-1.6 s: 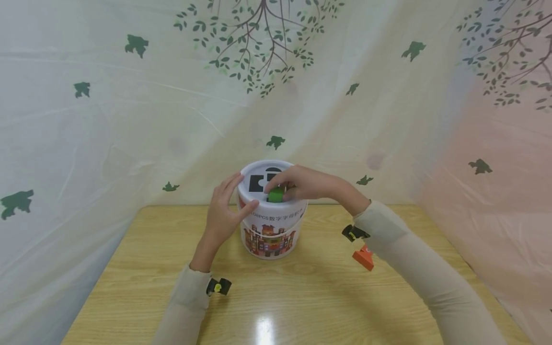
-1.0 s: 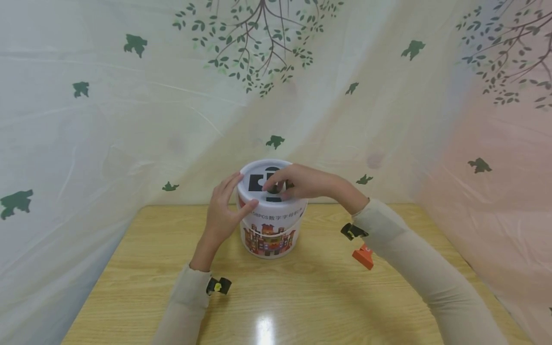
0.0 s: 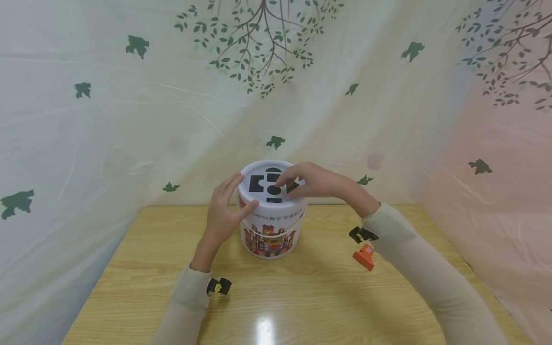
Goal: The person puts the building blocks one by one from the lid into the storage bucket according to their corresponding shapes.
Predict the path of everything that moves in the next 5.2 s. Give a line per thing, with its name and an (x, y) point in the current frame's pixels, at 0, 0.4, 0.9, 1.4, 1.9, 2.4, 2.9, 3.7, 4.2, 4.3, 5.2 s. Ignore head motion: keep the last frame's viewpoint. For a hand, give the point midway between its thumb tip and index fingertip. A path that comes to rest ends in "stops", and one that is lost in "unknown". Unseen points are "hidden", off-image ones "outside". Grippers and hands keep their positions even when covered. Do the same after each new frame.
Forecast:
small orange rectangular block: (367, 249) (367, 249) (367, 249) (367, 249) (367, 249) (367, 249) (368, 249) (362, 240) (361, 238) (361, 238) (356, 236)
right hand: (283, 192) (301, 188) (325, 194) (347, 216) (365, 238) (368, 247) (367, 251) (362, 243) (361, 241) (361, 241) (356, 238)

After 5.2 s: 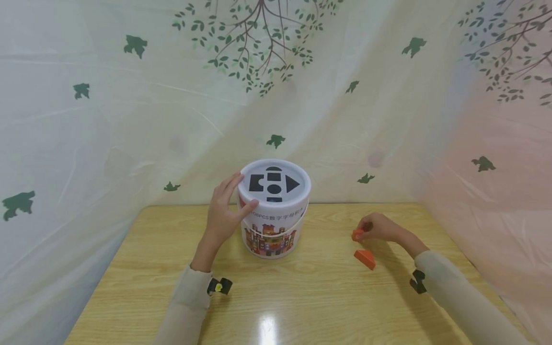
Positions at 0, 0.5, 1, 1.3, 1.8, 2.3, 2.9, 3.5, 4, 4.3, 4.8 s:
small orange rectangular block: (357, 235) (353, 225) (346, 212) (340, 204) (331, 191) (301, 182) (283, 187) (279, 193) (276, 193) (275, 193) hidden
right hand: (357, 237) (352, 225) (346, 212) (341, 205) (331, 191) (300, 184) (284, 188) (280, 194) stops

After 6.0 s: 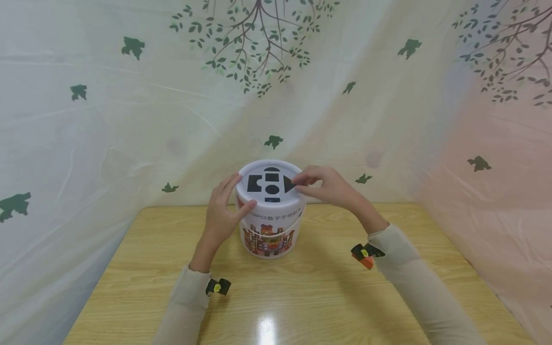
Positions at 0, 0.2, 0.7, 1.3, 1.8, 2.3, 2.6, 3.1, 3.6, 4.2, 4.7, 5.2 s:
orange triangular block: (367, 262) (367, 262) (367, 262) (367, 262) (367, 262) (363, 259) (363, 258) (360, 259) (361, 259) (355, 256) (348, 256) (342, 254)
right hand: (296, 187) (303, 186) (322, 193) (348, 220) (361, 247) (363, 262) (361, 261) (359, 264) (361, 266) (352, 260) (345, 259) (339, 258)

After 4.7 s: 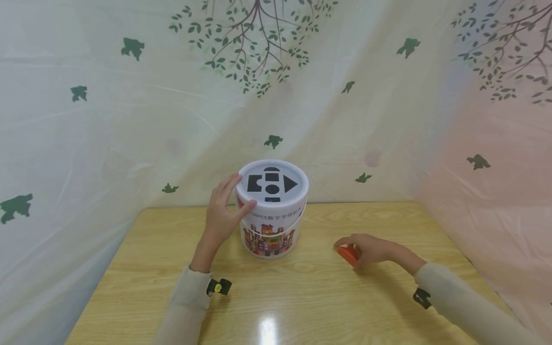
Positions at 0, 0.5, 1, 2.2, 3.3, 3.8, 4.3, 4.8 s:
orange triangular block: (348, 255) (342, 253) (339, 253) (336, 217) (322, 174) (304, 171) (298, 176) (294, 178)
right hand: (345, 258) (339, 257) (337, 256) (334, 221) (319, 175) (302, 172) (293, 177) (289, 180)

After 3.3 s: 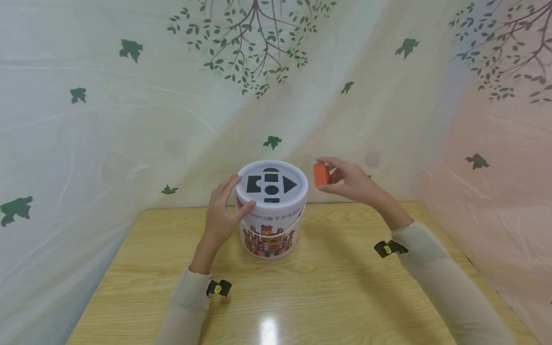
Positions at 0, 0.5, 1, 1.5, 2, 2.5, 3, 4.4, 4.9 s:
orange triangular block: (321, 174) (303, 171) (297, 177) (293, 178) (291, 178) (290, 179) (290, 180) (289, 182) hidden
right hand: (318, 175) (301, 173) (292, 178) (288, 180) (288, 180) (287, 180) stops

